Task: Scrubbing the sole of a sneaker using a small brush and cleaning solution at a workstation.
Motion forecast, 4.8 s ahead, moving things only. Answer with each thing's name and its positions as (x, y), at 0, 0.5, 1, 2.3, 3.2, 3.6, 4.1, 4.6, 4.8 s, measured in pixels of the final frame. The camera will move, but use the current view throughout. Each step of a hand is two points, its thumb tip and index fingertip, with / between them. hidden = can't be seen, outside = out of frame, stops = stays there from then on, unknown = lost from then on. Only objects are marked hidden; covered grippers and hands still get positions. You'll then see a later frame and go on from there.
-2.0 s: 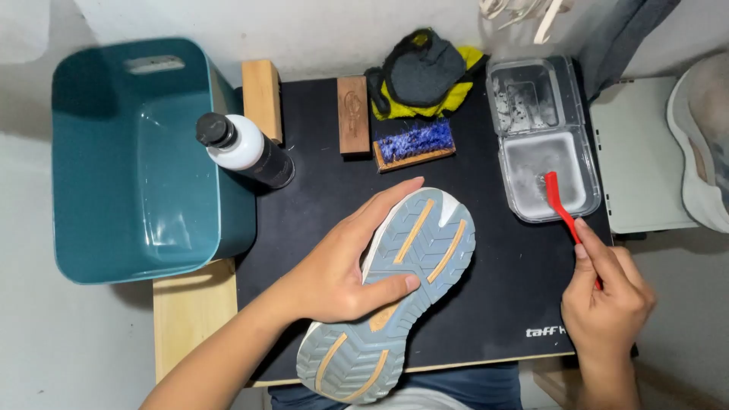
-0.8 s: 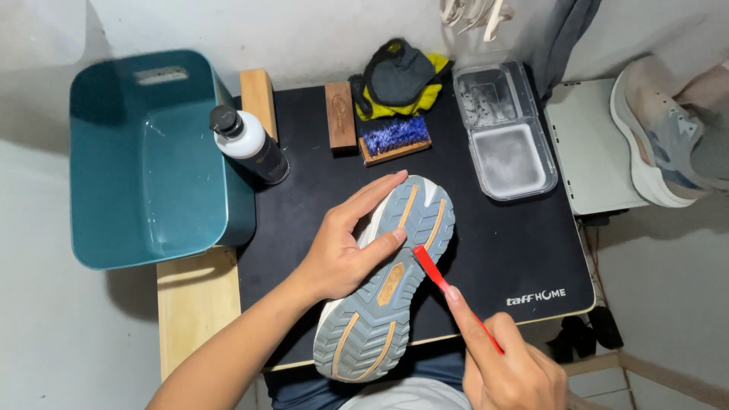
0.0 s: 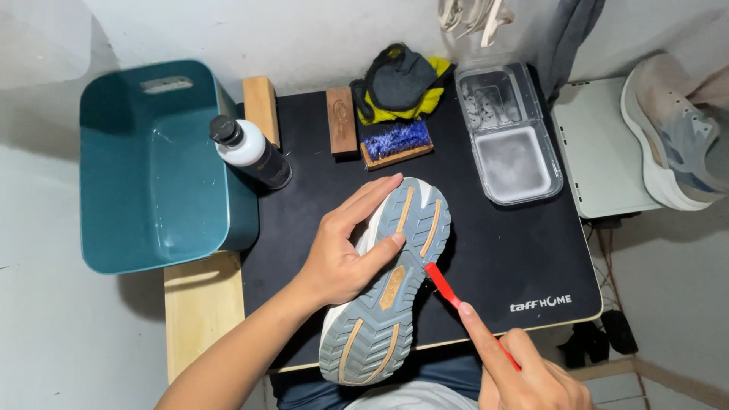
sneaker with gray and orange sole: (388, 281) (388, 280) (390, 283) (385, 278) (381, 278) (369, 289) stops
small red brush: (472, 314) (457, 293) (464, 303) (491, 307) (483, 287) (484, 284) (455, 294) (467, 301) (465, 292)
left hand: (401, 234)/(402, 177) (399, 233)/(401, 176) (403, 236)/(404, 182) (396, 232)/(398, 176) (397, 237)/(401, 182) (395, 244)/(404, 194) stops
right hand: (536, 368)/(472, 299) (504, 316)/(457, 282) (522, 339)/(461, 290) (520, 314)/(491, 300) (504, 287)/(476, 281) (492, 288)/(471, 263) (494, 306)/(437, 277) (507, 318)/(449, 287) (497, 298)/(447, 277)

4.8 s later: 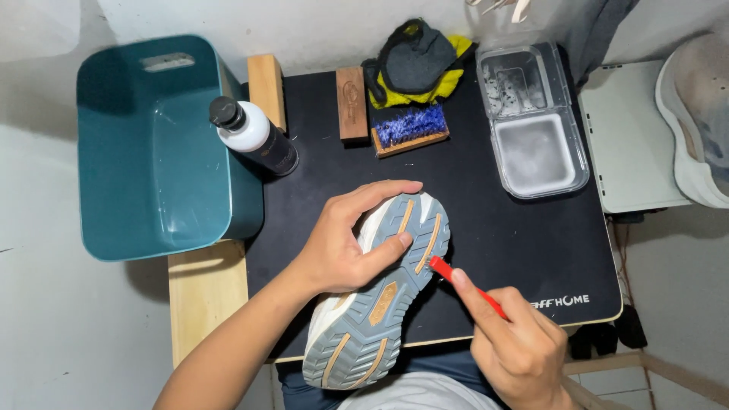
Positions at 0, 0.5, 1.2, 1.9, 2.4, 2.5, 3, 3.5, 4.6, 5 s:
small red brush: (477, 293) (480, 291) (486, 273) (507, 278) (486, 276) (495, 284) (516, 271) (506, 265) (504, 270) (511, 272)
right hand: (511, 300)/(459, 276) (512, 297)/(462, 275) (515, 278)/(466, 257) (535, 278)/(489, 263) (514, 275)/(466, 260) (528, 290)/(477, 267) (538, 268)/(499, 256) (536, 265)/(486, 249) (529, 273)/(485, 255) (521, 268)/(493, 255)

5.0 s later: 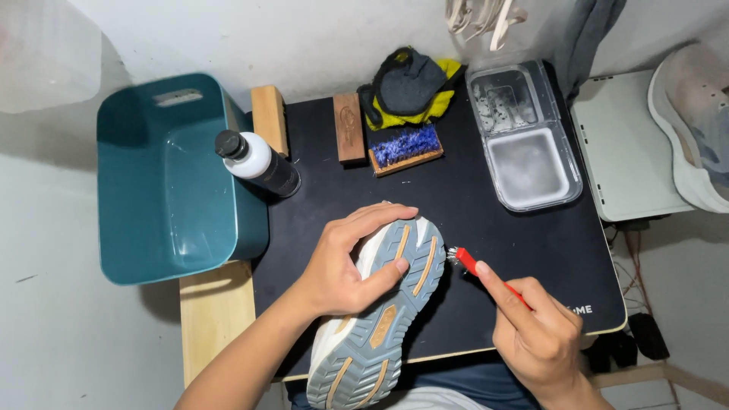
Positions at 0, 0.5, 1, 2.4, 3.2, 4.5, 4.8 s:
sneaker with gray and orange sole: (378, 314) (379, 311) (381, 316) (368, 313) (380, 279) (383, 308) (383, 311)
small red brush: (502, 285) (492, 283) (482, 288) (508, 304) (505, 282) (484, 269) (476, 263)
right hand: (513, 280)/(483, 268) (508, 282)/(472, 268) (502, 289)/(460, 272) (519, 302)/(492, 289) (510, 280)/(482, 261) (511, 296)/(464, 248) (505, 293)/(458, 243)

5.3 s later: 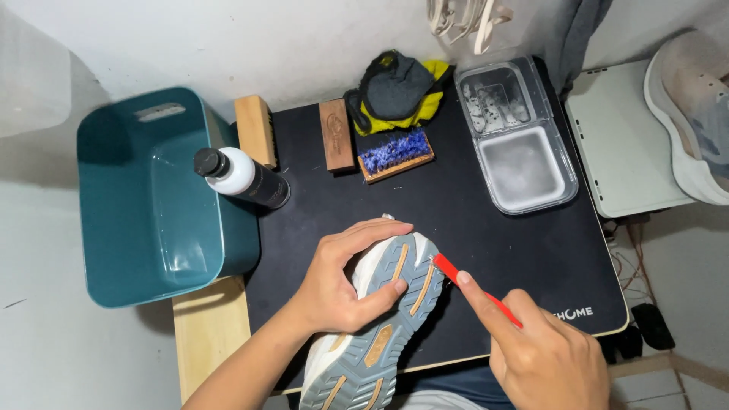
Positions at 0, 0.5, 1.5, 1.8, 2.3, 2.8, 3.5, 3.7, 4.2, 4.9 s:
sneaker with gray and orange sole: (372, 330) (369, 328) (362, 326) (361, 326) (364, 327) (366, 327) (368, 330) (365, 334) (355, 336) (347, 337)
small red brush: (485, 296) (506, 268) (468, 246) (464, 253) (472, 248) (491, 241) (503, 256) (557, 225) (572, 214) (553, 216)
left hand: (403, 281)/(409, 229) (394, 282)/(403, 227) (399, 290)/(412, 238) (396, 291)/(412, 238) (399, 291)/(415, 238) (401, 291)/(417, 239) (403, 291)/(418, 240) (395, 290)/(410, 236) (370, 262)/(385, 220) (360, 255)/(381, 220)
right hand: (522, 323)/(467, 273) (521, 264)/(479, 249) (441, 226)/(463, 257) (441, 230)/(464, 263) (446, 225)/(473, 261) (468, 218)/(495, 255) (475, 234)/(501, 267) (552, 212)/(553, 208) (574, 225)/(546, 190) (562, 219)/(544, 198)

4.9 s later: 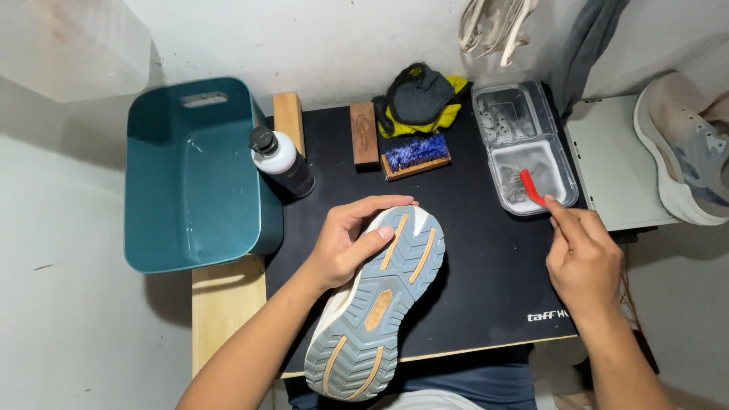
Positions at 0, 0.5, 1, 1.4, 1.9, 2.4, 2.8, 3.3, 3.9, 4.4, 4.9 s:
sneaker with gray and orange sole: (375, 303) (375, 302) (374, 301) (375, 299) (383, 297) (389, 299) (391, 301) stops
small red brush: (556, 215) (557, 211) (553, 215) (558, 247) (485, 264) (497, 248) (478, 262) (486, 290) (492, 305) (467, 313) (474, 319)
right hand: (563, 219)/(549, 198) (564, 218)/(552, 198) (561, 220)/(549, 200) (551, 224)/(572, 271) (475, 238)/(486, 284) (485, 224)/(494, 263) (465, 236)/(476, 278) (480, 259)/(490, 304) (479, 284)/(503, 317) (496, 332)/(448, 286) (507, 349)/(461, 293)

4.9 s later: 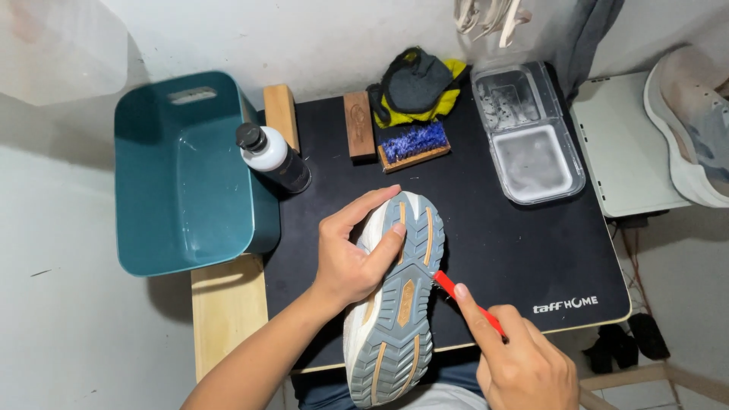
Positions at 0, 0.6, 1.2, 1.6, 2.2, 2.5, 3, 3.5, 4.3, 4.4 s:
small red brush: (478, 311) (459, 286) (461, 284) (519, 309) (480, 245) (468, 258) (495, 217) (490, 202) (496, 197) (490, 195)
left hand: (398, 225)/(399, 192) (397, 224)/(398, 188) (396, 224)/(397, 188) (403, 228)/(407, 193) (402, 221)/(403, 183) (402, 223)/(403, 186) (404, 224)/(405, 186) (407, 227)/(408, 189) (416, 253)/(429, 212) (419, 261)/(431, 217)
right hand: (513, 341)/(464, 285) (490, 302)/(439, 262) (482, 281)/(438, 262) (512, 297)/(502, 302) (451, 225)/(469, 262) (440, 241)/(462, 275) (471, 198)/(490, 235) (460, 187)/(485, 220) (460, 186)/(498, 212) (455, 188)/(494, 212)

